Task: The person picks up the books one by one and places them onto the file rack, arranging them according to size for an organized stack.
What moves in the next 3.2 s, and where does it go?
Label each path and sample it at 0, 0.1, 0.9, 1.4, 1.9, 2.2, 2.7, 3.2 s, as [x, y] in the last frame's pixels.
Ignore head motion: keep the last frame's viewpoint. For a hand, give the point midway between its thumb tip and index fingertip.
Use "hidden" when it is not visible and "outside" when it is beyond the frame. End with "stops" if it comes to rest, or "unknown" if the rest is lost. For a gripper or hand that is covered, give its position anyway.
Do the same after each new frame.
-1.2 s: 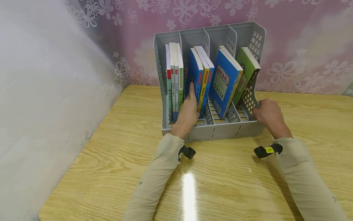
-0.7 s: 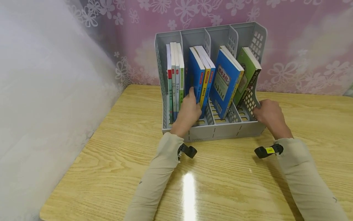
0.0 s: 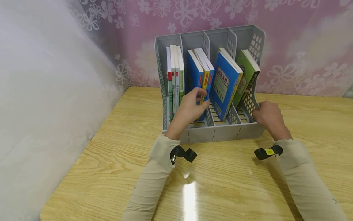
left hand: [212, 98] [210, 97] [210, 102] [212, 105] [217, 109] [216, 108] [216, 109] [216, 106]

